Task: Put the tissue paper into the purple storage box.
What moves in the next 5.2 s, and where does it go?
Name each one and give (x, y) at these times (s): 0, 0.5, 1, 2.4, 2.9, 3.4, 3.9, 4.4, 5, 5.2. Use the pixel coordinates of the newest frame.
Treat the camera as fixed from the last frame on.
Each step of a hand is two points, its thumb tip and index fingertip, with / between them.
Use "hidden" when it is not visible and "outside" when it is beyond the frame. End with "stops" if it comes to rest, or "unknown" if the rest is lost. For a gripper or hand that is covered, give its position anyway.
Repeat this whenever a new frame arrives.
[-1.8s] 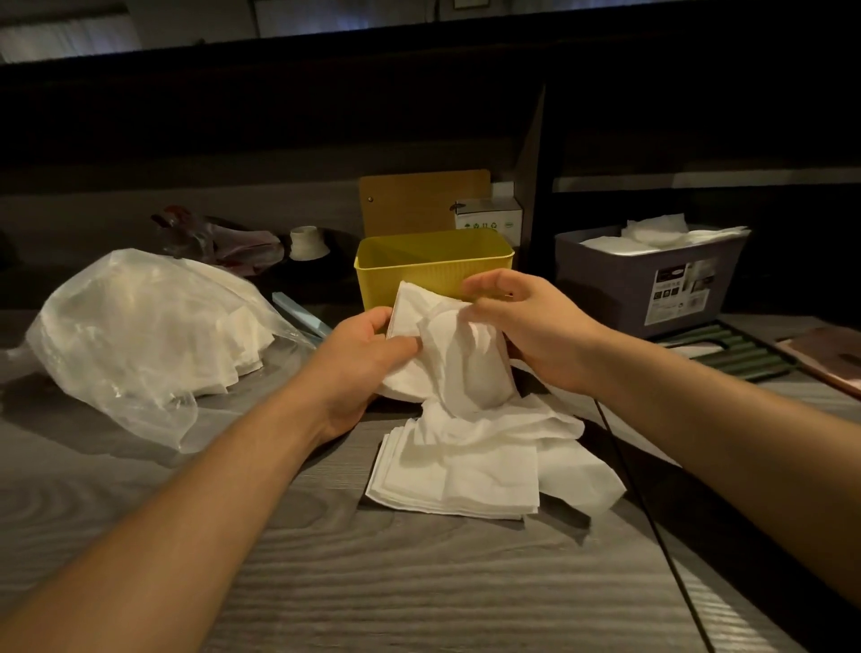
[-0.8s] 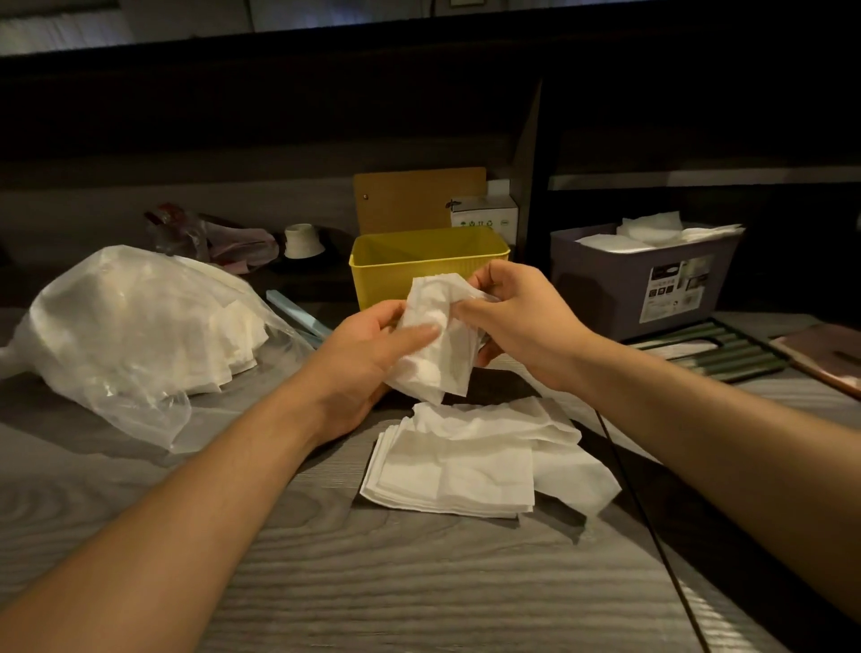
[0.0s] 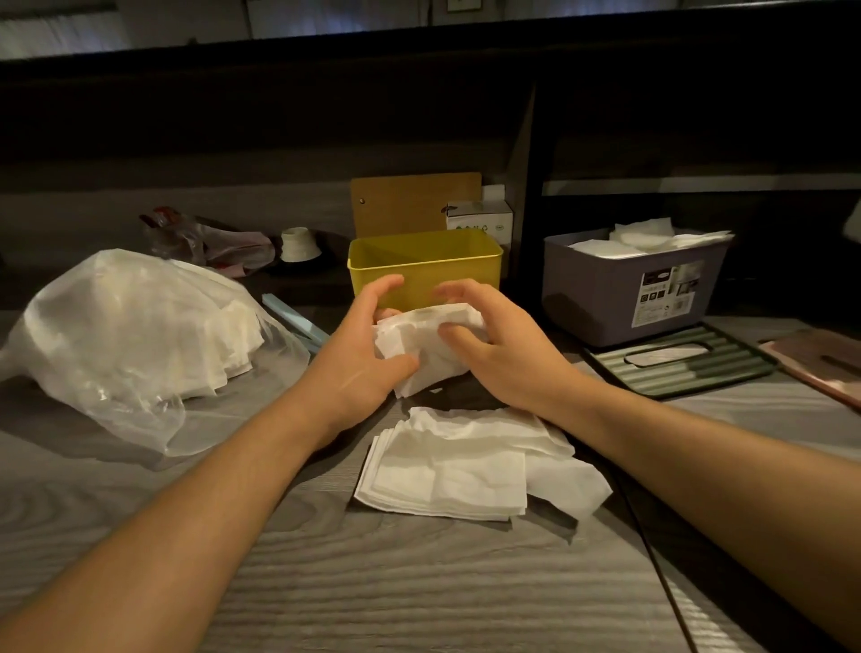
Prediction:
white tissue stack: (430, 345) (432, 346) (426, 338) (415, 356) (425, 354) (435, 356) (431, 358) (431, 363) stops
crumpled white tissue: (484, 429) (484, 429) (484, 429) (451, 361) (455, 362) (446, 352) (440, 353) (440, 371) hidden hidden
left hand: (421, 355)/(403, 270) (400, 325)/(407, 297) (381, 283)/(403, 297) (398, 322)/(425, 319) (407, 348)/(426, 318) (399, 363)/(428, 315) (405, 354)/(427, 313) (395, 374)/(429, 311) (408, 315)/(429, 303) (420, 355)/(427, 301)
right hand: (439, 320)/(427, 290) (431, 347)/(435, 335) (443, 322)/(435, 322) (438, 339)/(412, 325) (513, 329)/(459, 356) (482, 347)/(472, 345) (472, 351)/(450, 345) (454, 348)/(438, 346) (432, 345)/(425, 332) (430, 344)/(420, 328)

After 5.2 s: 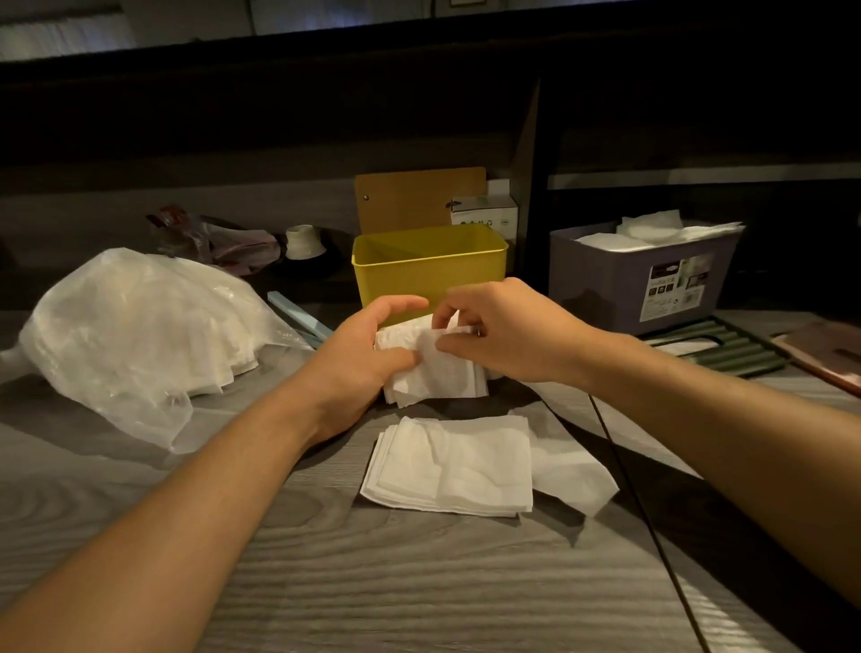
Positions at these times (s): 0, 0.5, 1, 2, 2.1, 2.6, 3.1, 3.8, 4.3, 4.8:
flat stack of white tissues: (451, 464) (451, 464) (451, 464) (451, 464) (451, 464) (451, 464) (451, 464) (465, 366) (451, 361) (440, 358)
left hand: (424, 351)/(431, 296) (417, 352)/(428, 299) (419, 350)/(428, 299) (410, 352)/(420, 293) (410, 353)/(419, 292) (410, 370)/(433, 293) (419, 351)/(429, 316) (410, 302)/(443, 314) (424, 355)/(431, 304) (417, 351)/(424, 310)
right hand: (435, 340)/(425, 324) (463, 328)/(438, 311) (464, 334)/(438, 322) (455, 348)/(471, 364) (455, 354)/(473, 367) (460, 351)/(462, 296) (467, 433)/(463, 409) (477, 334)/(483, 335) (477, 353)/(478, 353) (500, 380)/(486, 357)

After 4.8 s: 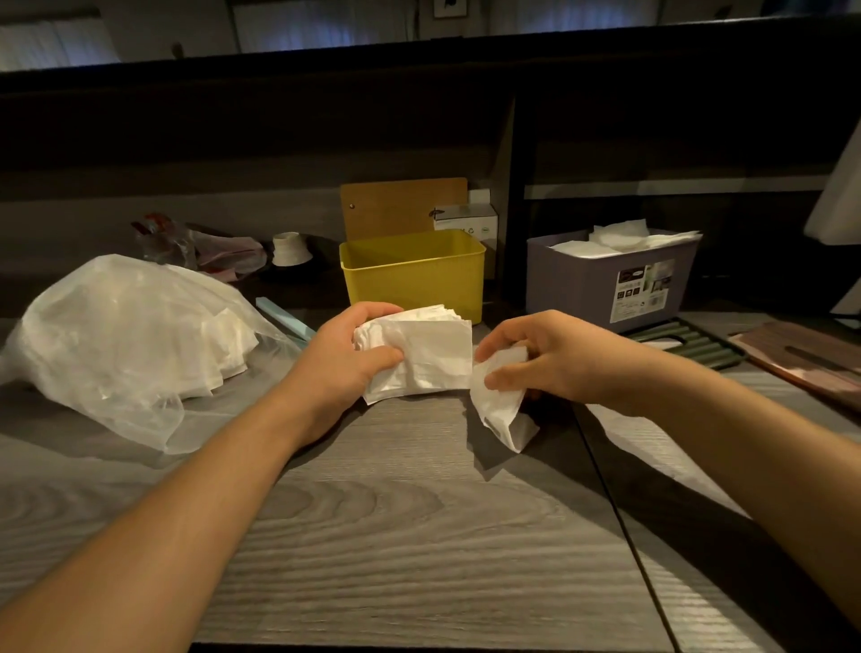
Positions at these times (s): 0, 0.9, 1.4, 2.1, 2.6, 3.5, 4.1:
white tissue stack: (417, 353) (432, 345) (434, 348) (438, 362) stops
left hand: (401, 353)/(408, 314) (422, 336)/(429, 308) (418, 338)/(421, 310) (421, 359)/(431, 303) (417, 313)/(424, 296) (415, 361)/(426, 321) (425, 361)/(423, 310)
right hand: (479, 379)/(467, 357) (464, 320)/(456, 317) (458, 337)/(459, 327) (441, 356)/(458, 268) (459, 364)/(439, 280) (453, 336)/(445, 323) (444, 370)/(447, 285)

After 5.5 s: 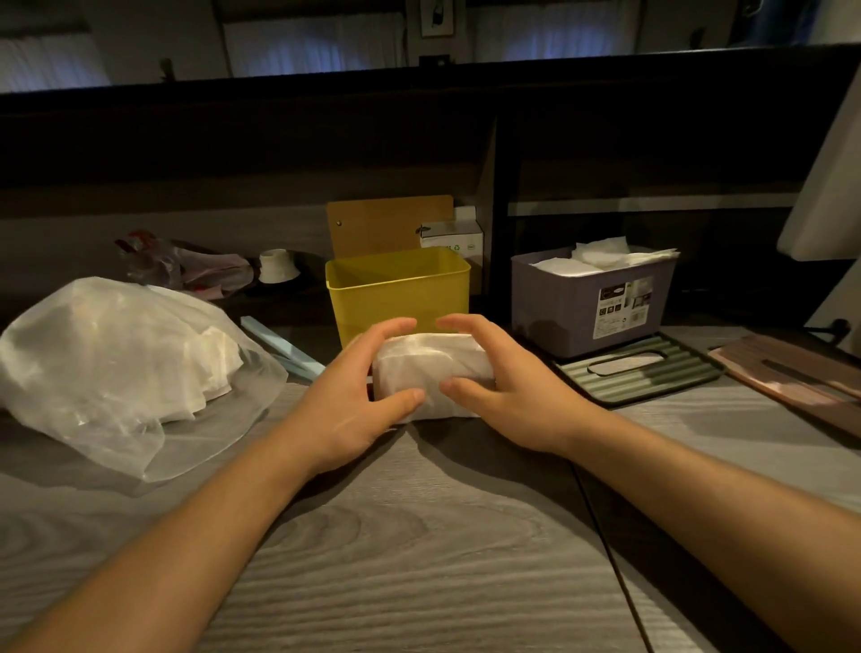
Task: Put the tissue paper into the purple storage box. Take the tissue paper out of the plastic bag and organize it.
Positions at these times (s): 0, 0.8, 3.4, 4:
white tissue stack: (430, 374) (441, 367) (590, 264) (589, 262)
clear plastic bag of tissues: (129, 373) (129, 373) (129, 373) (106, 361)
left hand: (424, 388)/(417, 312) (418, 374)/(421, 346) (404, 350)/(426, 355) (236, 432)/(250, 417)
right hand: (437, 379)/(431, 315) (456, 360)/(444, 346) (575, 281)/(535, 276) (270, 364)/(231, 374)

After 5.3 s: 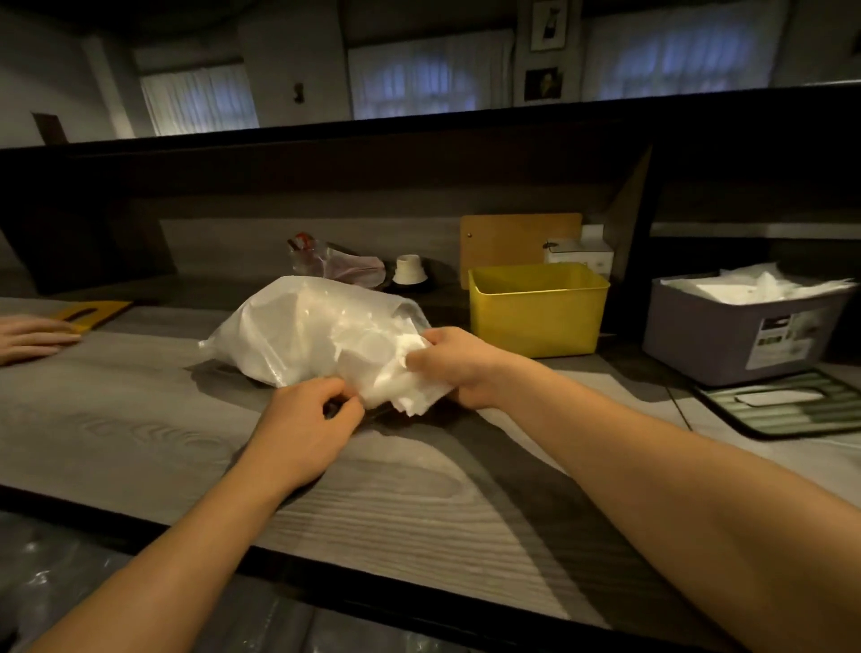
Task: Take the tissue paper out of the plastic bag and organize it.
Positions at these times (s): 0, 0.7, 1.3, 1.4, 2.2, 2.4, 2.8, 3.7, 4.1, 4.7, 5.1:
clear plastic bag of tissues: (312, 337) (344, 326) stops
loose pile of white tissues: (401, 373) (600, 371) (582, 370) (579, 372) stops
small bundle of folded tissues: hidden hidden hidden hidden (573, 363) (577, 362) (580, 345) (574, 354) (578, 346) (575, 324) (571, 327)
left hand: (359, 396)/(363, 410) (573, 354)/(571, 353) (560, 368)/(570, 353) (561, 367)/(569, 357) (552, 385)/(569, 363) (557, 378)/(574, 363) (561, 353)/(567, 354) (555, 345)/(564, 348) (536, 304)/(555, 317) (546, 333)/(561, 290) (530, 328)/(556, 287)
right hand: (400, 368)/(400, 354) (603, 357)/(597, 321) (587, 378)/(569, 352) (592, 366)/(573, 353) (587, 358)/(563, 353) (591, 356)/(565, 352) (605, 347)/(582, 336) (601, 356)/(600, 357) (607, 324)/(599, 327) (606, 307)/(612, 303) (605, 310)/(603, 312)

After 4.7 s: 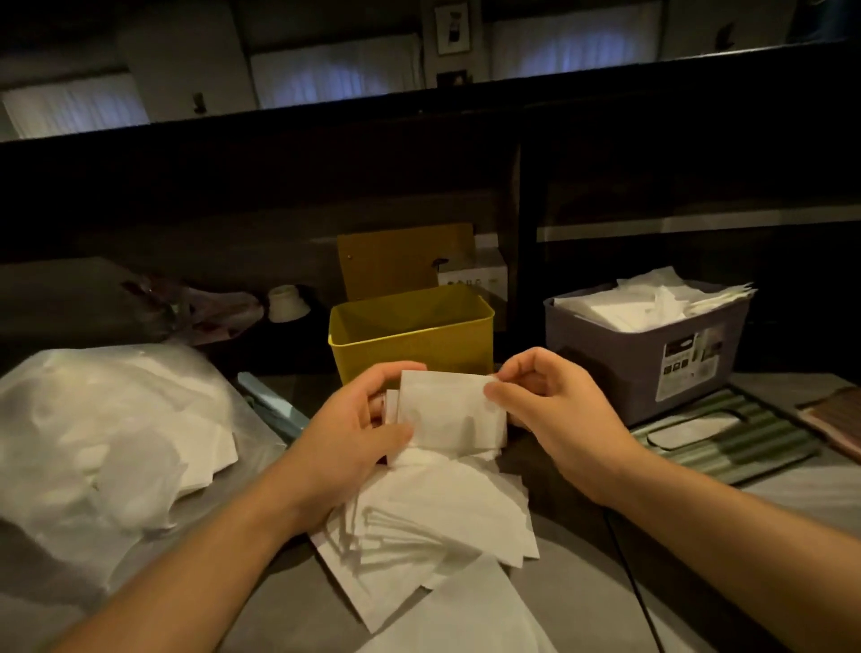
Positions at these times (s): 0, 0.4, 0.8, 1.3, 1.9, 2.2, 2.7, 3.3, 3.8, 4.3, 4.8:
small bundle of folded tissues: (448, 413) (446, 415) (438, 411) (414, 408) (412, 408) (429, 418) (430, 417) (415, 410) (427, 422) (433, 410) (428, 416)
left hand: (415, 429)/(427, 372) (397, 423)/(422, 368) (385, 403)/(413, 356) (398, 405)/(413, 368) (392, 409)/(414, 381) (396, 408)/(419, 373) (416, 413)/(422, 361) (381, 420)/(416, 376) (396, 437)/(415, 377) (393, 415)/(419, 370) (413, 414)/(420, 365)
right hand: (483, 386)/(490, 379) (483, 389)/(481, 391) (483, 379)/(483, 379) (441, 439)/(442, 408) (465, 442)/(435, 448) (483, 397)/(471, 389) (456, 400)/(440, 359) (462, 469)/(431, 458) (465, 411)/(447, 405) (472, 404)/(469, 397) (469, 401)/(478, 398)

